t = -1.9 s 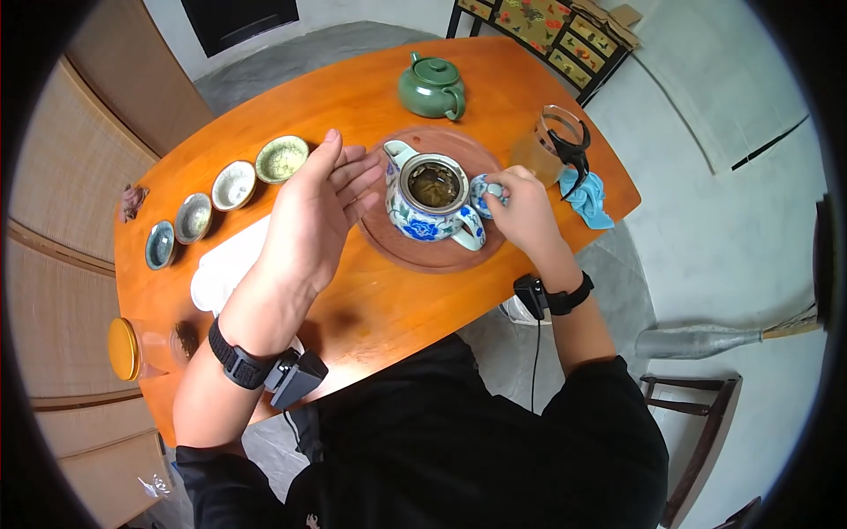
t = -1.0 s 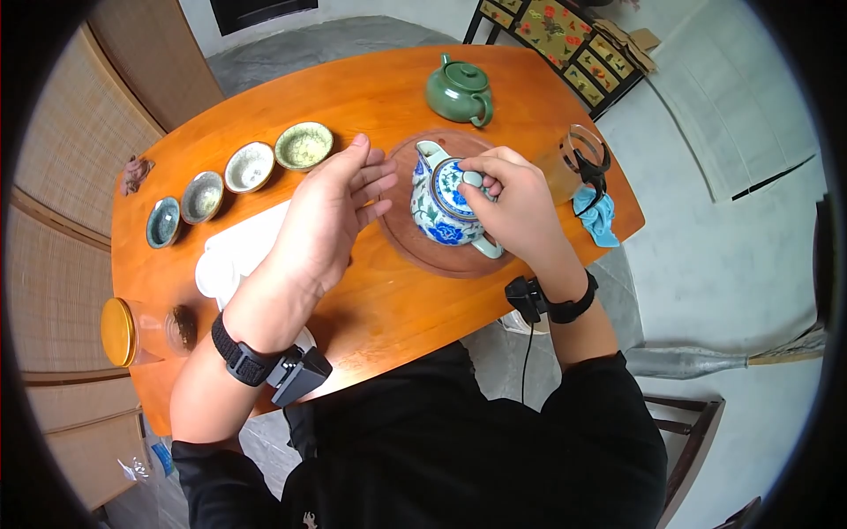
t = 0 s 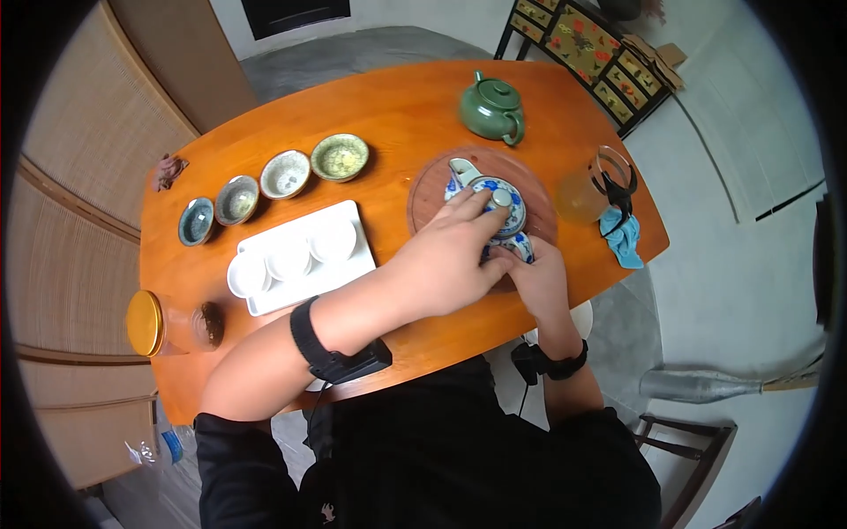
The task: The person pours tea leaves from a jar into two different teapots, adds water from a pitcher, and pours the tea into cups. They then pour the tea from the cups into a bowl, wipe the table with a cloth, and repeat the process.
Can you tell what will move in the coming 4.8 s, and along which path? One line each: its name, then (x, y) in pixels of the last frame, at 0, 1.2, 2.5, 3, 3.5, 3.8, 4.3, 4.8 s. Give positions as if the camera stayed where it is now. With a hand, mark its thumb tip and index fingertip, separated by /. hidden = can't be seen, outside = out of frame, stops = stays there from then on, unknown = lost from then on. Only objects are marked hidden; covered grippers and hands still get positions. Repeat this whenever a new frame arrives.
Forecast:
blue and white floral teapot: (484, 212) (457, 271) (422, 343) (416, 341) (415, 336) (412, 336) (409, 336) (400, 338)
blue and white teapot lid: (496, 206) (464, 269) (379, 376) (359, 373) (354, 369) (348, 371) (344, 373) (336, 375)
white gaiwan lid: hidden (302, 356) (381, 452) (360, 454) (358, 454) (356, 455) (352, 454) (346, 454)
left hand: (502, 262)/(502, 204) (314, 377)/(309, 350) (374, 443)/(387, 405) (360, 441)/(365, 397) (361, 443)/(361, 396) (359, 447)/(354, 400) (359, 445)/(348, 405) (355, 445)/(338, 409)
right hand: (494, 249)/(497, 246) (466, 324)/(474, 308) (439, 401)/(451, 382) (418, 400)/(432, 382) (412, 400)/(429, 382) (405, 403)/(425, 383) (396, 408)/(414, 388) (384, 412)/(396, 394)

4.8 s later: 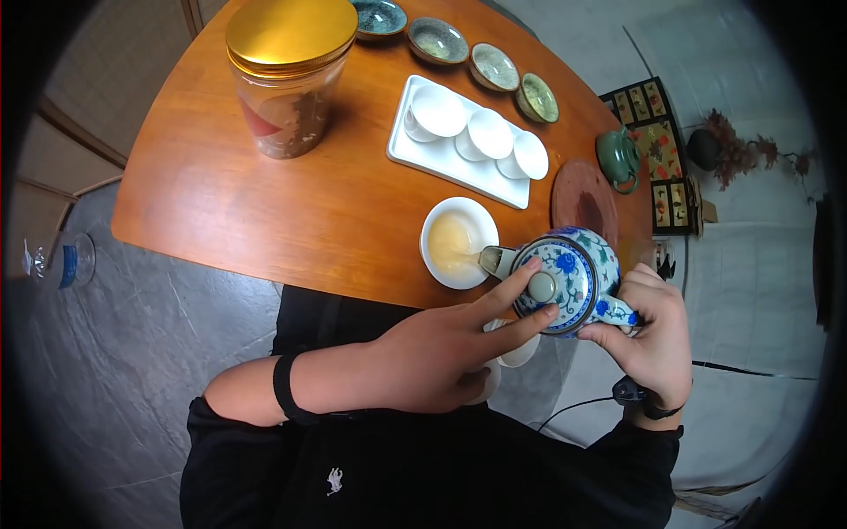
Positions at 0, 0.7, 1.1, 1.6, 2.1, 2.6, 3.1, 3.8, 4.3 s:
blue and white floral teapot: (566, 278) (576, 276) (577, 275) (581, 272) (583, 268) (581, 273) (553, 291) (641, 251) (611, 231)
blue and white teapot lid: (551, 283) (554, 286) (554, 287) (556, 286) (559, 284) (559, 284) (566, 286) (668, 250) (635, 229)
white gaiwan lid: (490, 381) (486, 382) (481, 384) (477, 382) (471, 380) (474, 382) (503, 389) (634, 280) (608, 253)
left hand: (477, 373)/(557, 319) (477, 376)/(557, 322) (474, 375)/(553, 324) (472, 372)/(548, 324) (470, 368)/(544, 323) (467, 369)/(553, 324) (493, 377)/(572, 317) (652, 273)/(675, 256) (622, 253)/(640, 239)
right hand: (580, 337)/(618, 321) (588, 340)/(626, 321) (588, 342)/(627, 324) (595, 345)/(629, 324) (598, 346)/(628, 324) (590, 346)/(636, 326) (567, 341)/(591, 336) (641, 272)/(639, 266) (612, 249)/(607, 250)

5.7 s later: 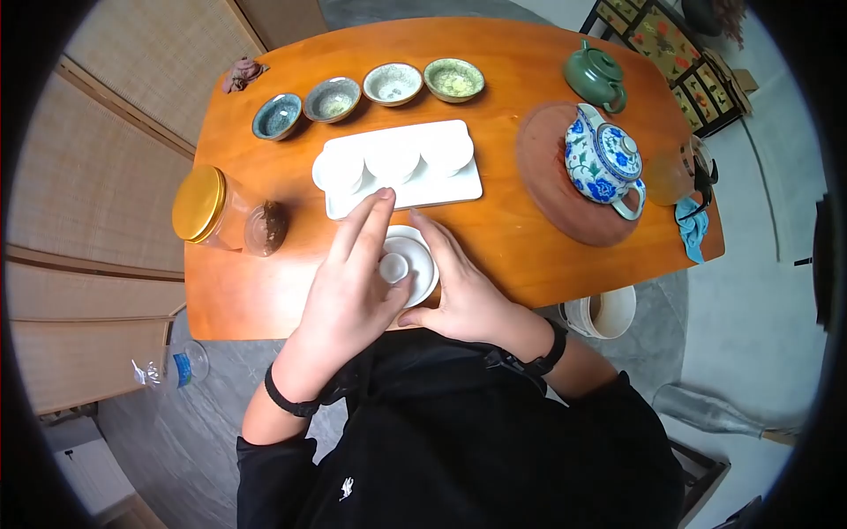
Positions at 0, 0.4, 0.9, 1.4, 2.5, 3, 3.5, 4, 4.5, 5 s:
white gaiwan bowl: (406, 264) (402, 265) (400, 243) (380, 182) (365, 156) (357, 152) (357, 150) (361, 149) (356, 146) (351, 142)
white gaiwan lid: (400, 268) (394, 262) (396, 238) (384, 176) (365, 151) (357, 149) (357, 147) (360, 146) (356, 144) (352, 136)
left hand: (401, 280)/(388, 193) (402, 275)/(387, 195) (417, 292)/(389, 238) (427, 275)/(390, 201) (420, 249)/(368, 161) (407, 236)/(359, 158) (405, 232)/(356, 158) (409, 240)/(363, 158) (404, 236)/(356, 155) (400, 237)/(351, 149)
right hand: (399, 318)/(415, 214) (381, 314)/(405, 209) (381, 295)/(404, 187) (356, 233)/(382, 118) (366, 186)/(346, 124) (358, 178)/(343, 125) (366, 177)/(341, 126) (371, 171)/(344, 125) (367, 168)/(344, 123) (362, 168)/(343, 115)

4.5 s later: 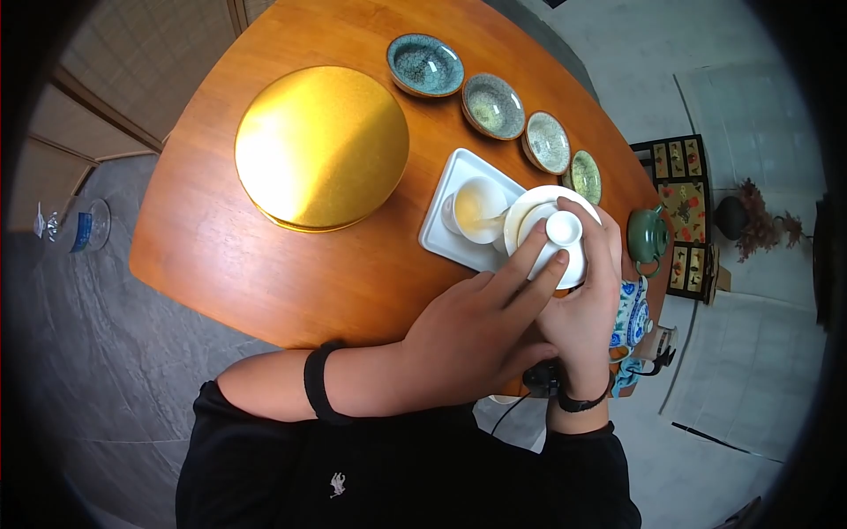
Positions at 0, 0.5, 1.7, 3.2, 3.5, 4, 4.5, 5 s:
white gaiwan bowl: (551, 237) (558, 235) (579, 262) (607, 279) (606, 281) (606, 277) (606, 272) (607, 269)
white gaiwan lid: (556, 238) (569, 236) (582, 261) (609, 277) (607, 279) (604, 276) stops
left hand: (543, 357)/(561, 262) (548, 363)/(572, 262) (565, 368)/(580, 278) (581, 362)/(602, 291) (579, 362)/(600, 293) (584, 358)/(599, 286) (583, 364)/(592, 288) (585, 370)/(590, 286)
right hand: (534, 257)/(561, 205) (536, 259)/(572, 203) (568, 279)/(587, 233) (590, 295)/(613, 255) (593, 300)/(615, 258) (593, 299)/(612, 255) (598, 301)/(609, 256) (601, 299)/(609, 255)

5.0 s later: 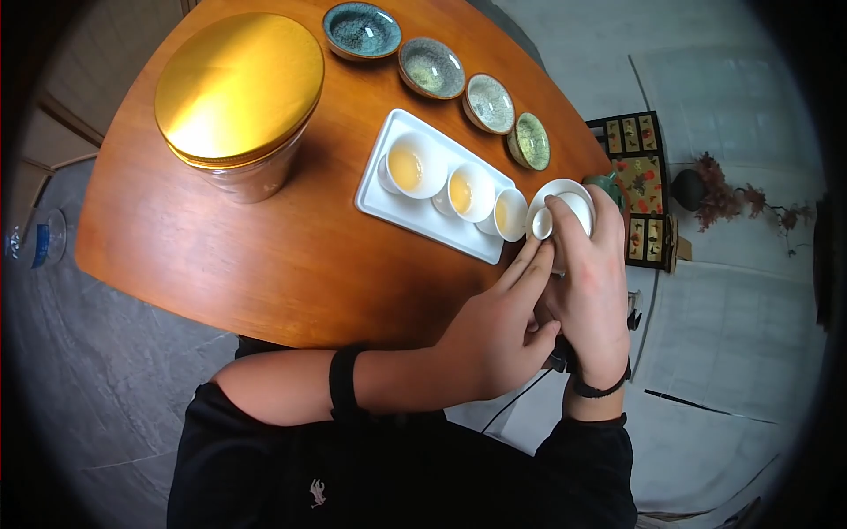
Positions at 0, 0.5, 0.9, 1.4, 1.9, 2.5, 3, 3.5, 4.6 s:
white gaiwan bowl: (560, 220) (611, 249) (502, 297) (425, 291) (408, 292) (410, 301) stops
white gaiwan lid: (553, 222) (621, 257) (530, 313) (447, 301) (430, 305) (443, 316) (528, 312) (489, 296) (484, 294)
left hand: (547, 328)/(542, 238) (582, 352)/(612, 273) (491, 390)/(526, 342) (422, 364)/(440, 322) (404, 358)/(424, 323) (384, 345)/(393, 290) (408, 343)/(410, 268) (385, 273)/(382, 222) (418, 196)/(409, 117)
right hand: (557, 252)/(559, 203) (586, 266)/(633, 231) (481, 326)/(556, 274) (408, 325)/(478, 264) (387, 330)/(463, 267) (430, 335)/(469, 295) (523, 320)/(550, 296) (486, 303)/(500, 283) (501, 240)/(530, 190)

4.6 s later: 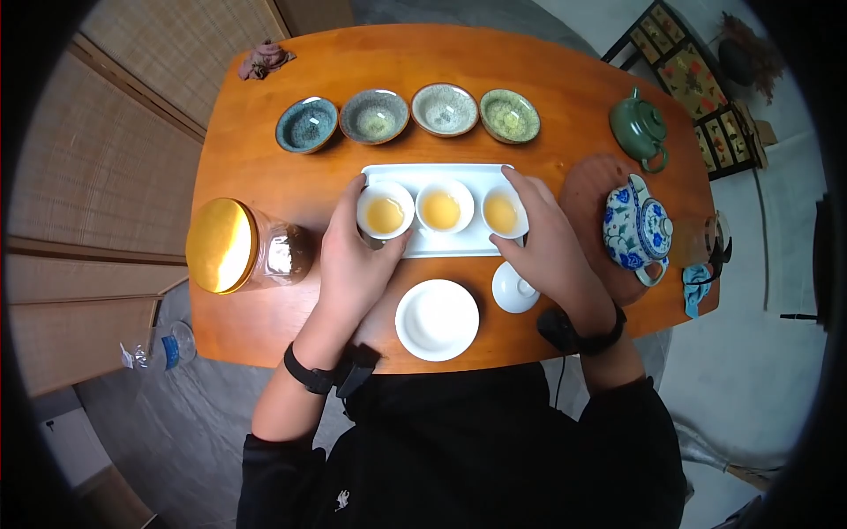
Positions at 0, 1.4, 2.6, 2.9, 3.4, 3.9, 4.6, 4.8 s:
small white teacup: (385, 210) (399, 341) (437, 362) (437, 360) (431, 360) (376, 227) (388, 217) (387, 217)
small white teacup: (504, 212) (477, 329) (470, 361) (473, 361) (473, 349) (521, 208) (500, 208) (502, 212)
left hand: (403, 232)/(361, 176) (393, 354)/(396, 311) (405, 360)/(440, 326) (406, 359)/(440, 320) (420, 367)/(433, 319) (385, 245)/(361, 182) (388, 238)/(379, 186) (391, 238)/(378, 183)
right hand: (501, 234)/(505, 173) (495, 340)/(462, 289) (489, 341)/(428, 316) (494, 338)/(426, 316) (489, 353)/(455, 294) (513, 234)/(517, 169) (493, 232)/(496, 175) (501, 237)/(509, 161)

